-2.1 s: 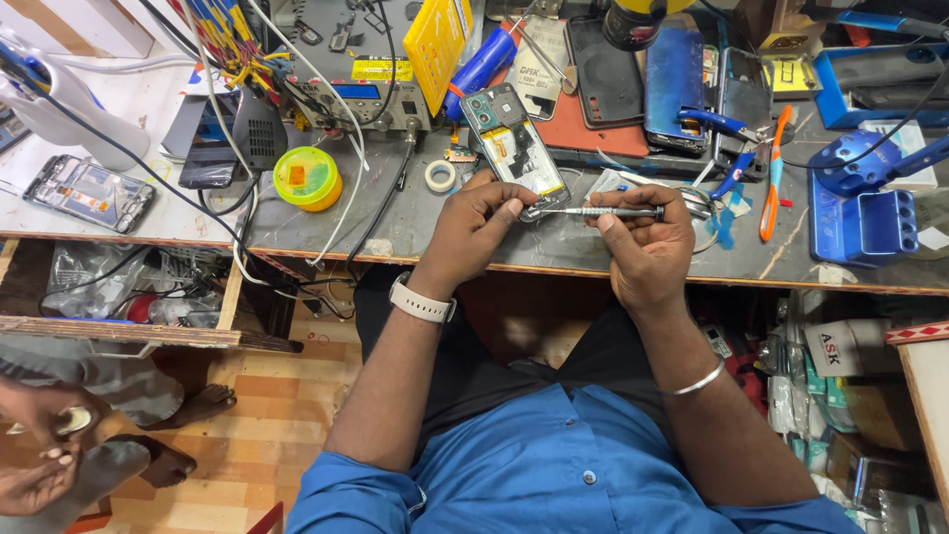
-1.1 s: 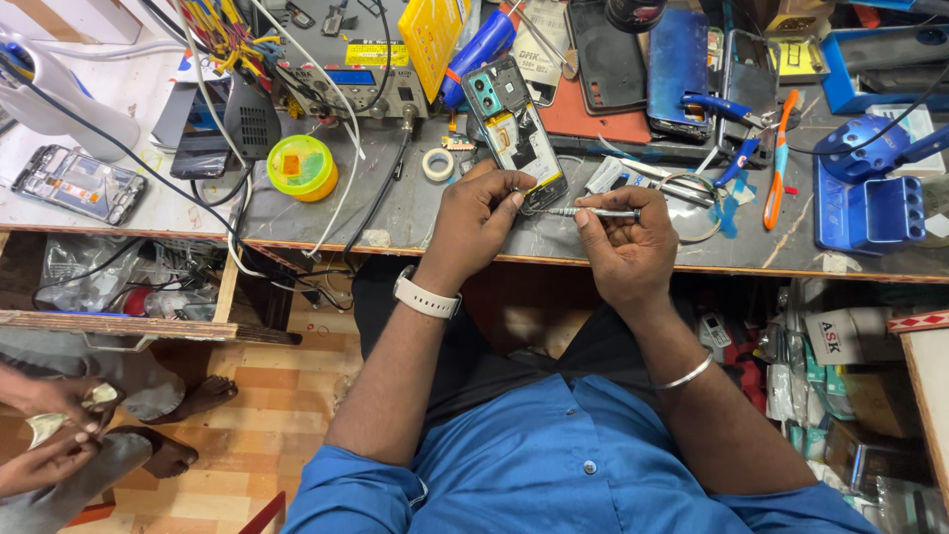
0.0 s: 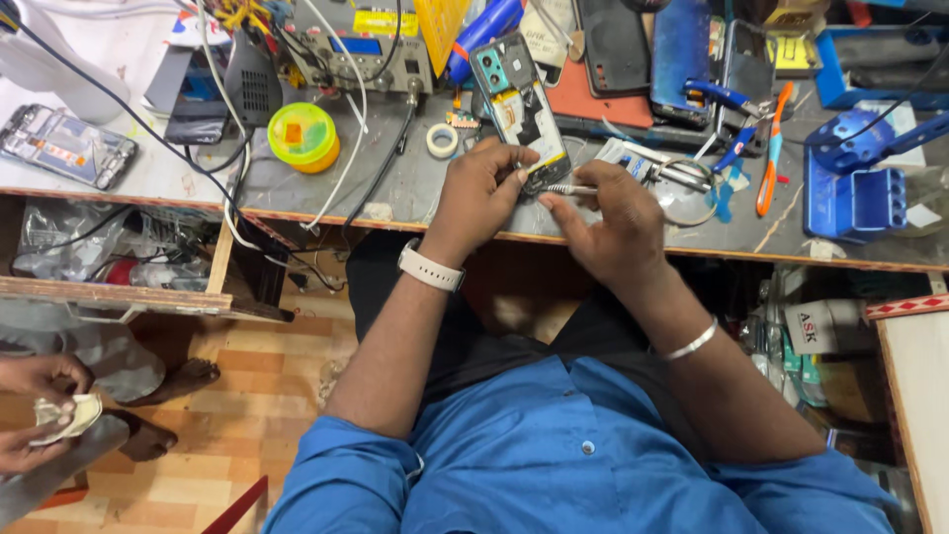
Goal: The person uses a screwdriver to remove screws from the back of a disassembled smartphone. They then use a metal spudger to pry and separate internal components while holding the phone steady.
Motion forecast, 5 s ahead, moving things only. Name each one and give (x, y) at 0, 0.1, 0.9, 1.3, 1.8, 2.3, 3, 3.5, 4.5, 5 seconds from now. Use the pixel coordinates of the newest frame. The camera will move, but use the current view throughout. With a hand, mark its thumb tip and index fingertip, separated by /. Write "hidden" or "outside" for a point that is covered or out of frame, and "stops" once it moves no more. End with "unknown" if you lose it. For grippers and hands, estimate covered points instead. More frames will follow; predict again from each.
opened smartphone with teal camera: (519, 110) (520, 108) (518, 109) (515, 107) (507, 124) (496, 119) (492, 115) (490, 110) (369, 145) (505, 232)
precision screwdriver: (578, 190) (568, 188) (569, 184) (562, 190) (710, 158) (733, 177) (690, 181) (702, 194) (687, 181) (692, 175)
crumpled white and blue glue tube: (629, 160) (629, 160) (629, 160) (629, 160) (629, 160) (695, 164) hidden hidden hidden (734, 152)
slim metal blade tool: hidden hidden hidden hidden hidden hidden (637, 156) (656, 173) (651, 157) (651, 157)
left hand: (523, 175)/(533, 158) (523, 174)/(533, 158) (525, 173)/(532, 155) (520, 174)/(529, 155) (502, 174)/(501, 132) (489, 175)/(486, 128) (484, 170)/(482, 128) (482, 168)/(476, 120) (331, 198)/(341, 129) (465, 228)/(481, 208)
right hand: (557, 202)/(579, 174) (558, 199)/(573, 168) (539, 195)/(568, 166) (552, 198)/(569, 166) (694, 158)/(728, 139) (721, 174)/(744, 163) (674, 169)/(687, 154) (689, 190)/(708, 182) (678, 180)/(703, 178) (679, 172)/(704, 171)

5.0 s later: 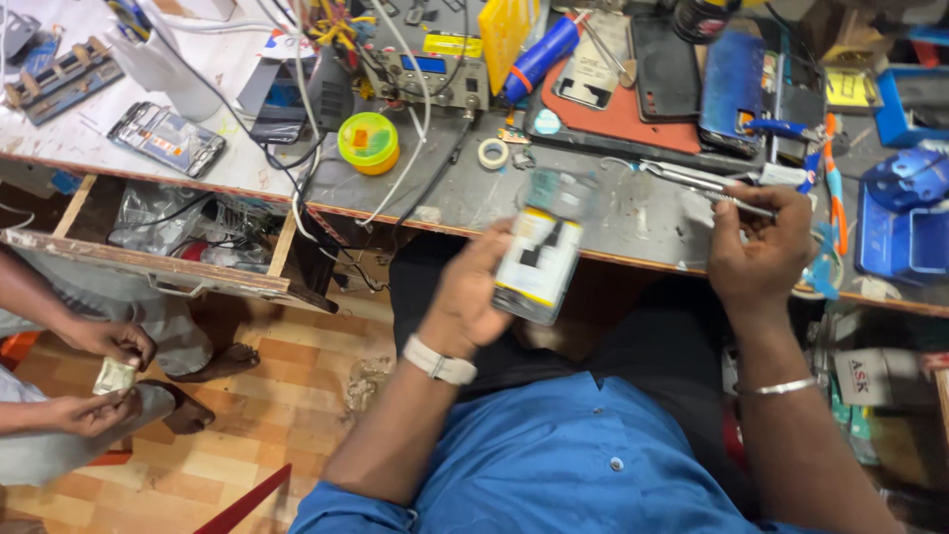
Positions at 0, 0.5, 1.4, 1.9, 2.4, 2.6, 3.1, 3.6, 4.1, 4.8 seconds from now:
opened smartphone with teal camera: (544, 245) (440, 196) (540, 189) (577, 167) (579, 167) (577, 166) (571, 160) stops
precision screwdriver: (737, 203) (581, 164) (760, 211) (886, 260) (841, 215) (869, 199) (759, 203) (788, 200) (767, 182) (756, 148)
crumpled white and blue glue tube: (783, 177) (783, 177) (783, 177) (783, 177) (812, 163) (831, 149) (843, 150) stops
slim metal blade tool: (685, 179) (685, 179) (685, 179) (685, 179) (685, 179) (685, 179) (724, 167) (732, 188) stops
left hand: (506, 237)/(523, 220) (407, 210)/(417, 189) (504, 189)/(520, 171) (547, 164)/(561, 145) (550, 163)/(564, 146) (548, 161)/(562, 144) (541, 157)/(555, 141) stops
right hand: (724, 200)/(750, 200) (574, 167)/(582, 153) (747, 213)/(766, 205) (860, 249)/(886, 249) (826, 211)/(843, 207) (861, 196)/(879, 191) (755, 201)/(765, 191) (772, 198)/(784, 189) (758, 175)/(768, 168) (741, 141)/(753, 134)

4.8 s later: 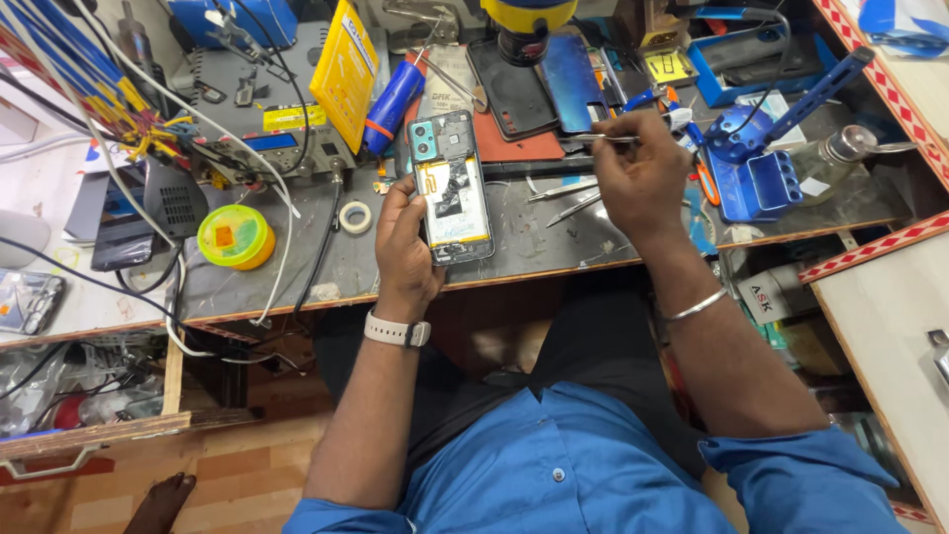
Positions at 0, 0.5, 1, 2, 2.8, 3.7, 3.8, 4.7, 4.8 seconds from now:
opened smartphone with teal camera: (451, 188) (445, 188) (441, 185) (423, 177) stops
precision screwdriver: (611, 139) (586, 106) (566, 120) (580, 176) (611, 163) (785, 151) (743, 181) (655, 167) (655, 176)
black phone case: (513, 90) (526, 73) (518, 76) (519, 98) stops
blue phone back cover: (574, 82) (576, 61) (580, 69) (590, 98) stops
left hand: (420, 198)/(428, 175) (414, 199)/(421, 175) (411, 198)/(419, 175) (396, 195)/(402, 168) stops
right hand: (597, 136)/(605, 128) (573, 108)/(574, 98) (562, 124)/(568, 117) (571, 171)/(571, 166) (603, 167)/(610, 155) (798, 146)/(786, 141) (758, 181)/(769, 154) (648, 174)/(655, 159) (651, 198)/(668, 175)

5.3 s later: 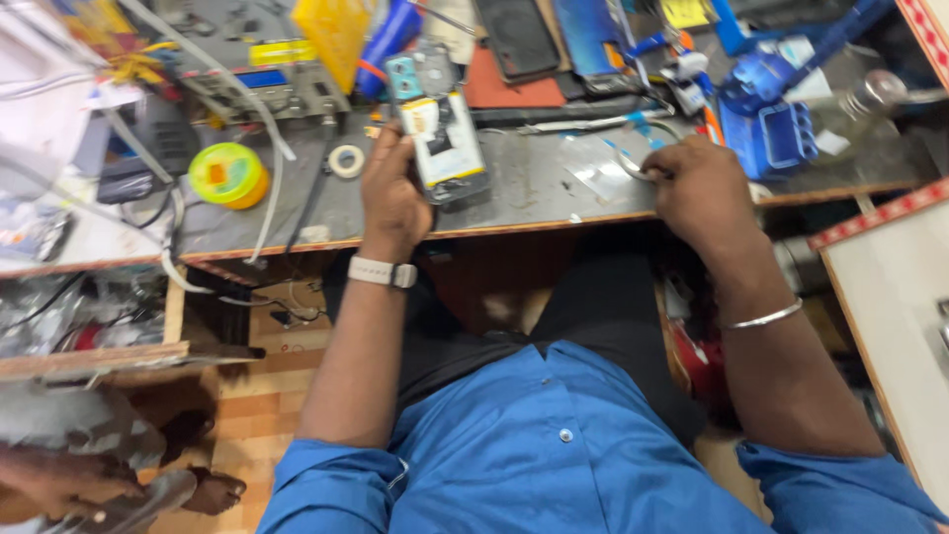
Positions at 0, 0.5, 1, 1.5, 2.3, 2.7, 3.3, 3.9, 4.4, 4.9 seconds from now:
opened smartphone with teal camera: (437, 126) (454, 130) (480, 171) (519, 193) (572, 202) (516, 172) (491, 178) stops
precision screwdriver: (660, 175) (575, 185) (574, 232) (573, 231) (570, 230) (615, 103) (535, 169) (534, 164) (533, 158) (528, 157)
left hand: (412, 130)/(418, 100) (428, 139)/(437, 117) (415, 142)/(445, 158) (458, 156)/(493, 180) (511, 192)/(508, 163) (478, 181)/(471, 162) (479, 188)/(474, 172) (479, 184)/(474, 173) (475, 170)/(477, 166) (481, 170)/(472, 164)
right hand: (658, 175)/(647, 166) (545, 183)/(546, 179) (531, 184)/(524, 192) (529, 128)/(536, 151) (535, 141)/(520, 156) (555, 118)/(557, 110) (503, 180)/(507, 165) (503, 179)/(505, 163) (503, 175)/(506, 160) (499, 170)/(502, 155)

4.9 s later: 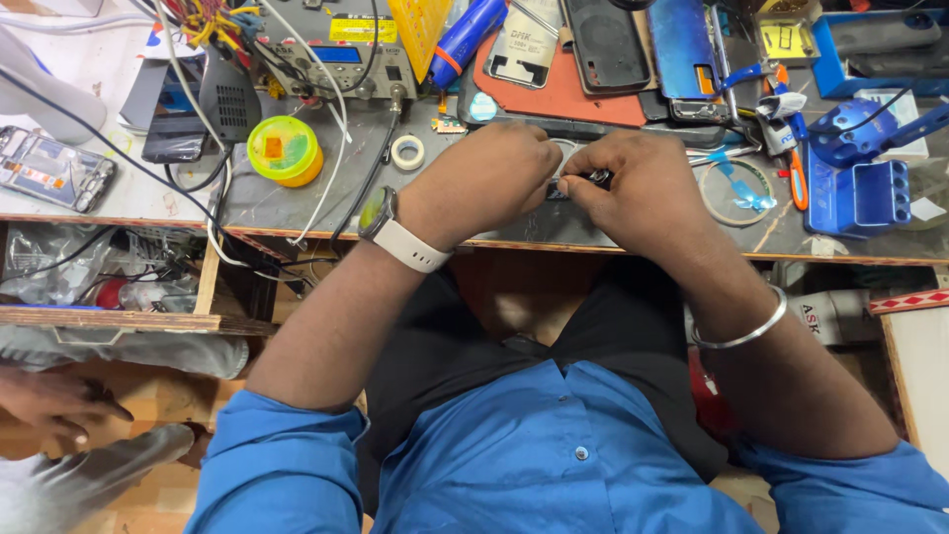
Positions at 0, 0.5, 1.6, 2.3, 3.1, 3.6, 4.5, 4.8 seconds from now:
opened smartphone with teal camera: (555, 188) (552, 185) (544, 188) (534, 185) (528, 178) (540, 180) (561, 183) (562, 176)
precision screwdriver: (599, 177) (596, 172) (594, 188) (590, 201) (574, 195) hidden hidden hidden
left hand: (546, 182)/(536, 174) (535, 183)/(531, 169) (536, 195)/(537, 175) (526, 196)/(516, 172) (521, 188)/(516, 173) (520, 190)/(516, 176) (539, 199)/(536, 186) (541, 195)/(535, 183)
right hand: (566, 185)/(571, 169) (563, 183)/(569, 168) (557, 192)/(560, 173) (558, 187)/(561, 176) (539, 188)/(543, 164) (552, 183)/(556, 149) (586, 185)/(590, 166) (584, 176)/(586, 159)

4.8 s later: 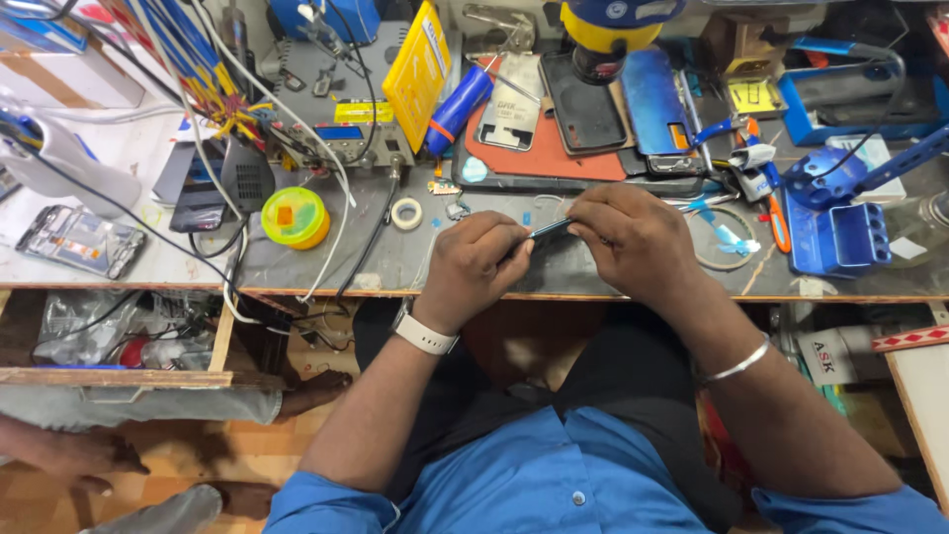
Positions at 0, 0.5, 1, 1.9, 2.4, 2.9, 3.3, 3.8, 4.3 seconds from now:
opened smartphone with teal camera: (549, 230) (536, 232) (546, 236) (568, 245) (568, 264) (584, 272) (566, 270) (585, 281) (568, 257)
precision screwdriver: hidden hidden (610, 232) (628, 348) (672, 305) (700, 351) (649, 361) (653, 315) (615, 312)
left hand: (530, 248)/(524, 237) (528, 241)/(521, 230) (537, 246)/(531, 219) (530, 277)/(552, 247) (548, 308)/(572, 287) (547, 341)/(451, 226) (546, 312)/(475, 217) (546, 304)/(534, 247) (527, 248)/(536, 246)
right hand: (570, 229)/(570, 214) (552, 234)/(547, 218) (576, 223)/(576, 212) (631, 257)/(613, 232) (613, 302)/(628, 265) (629, 332)/(663, 298) (602, 357)/(671, 279) (611, 313)/(601, 308) (586, 290)/(583, 273)

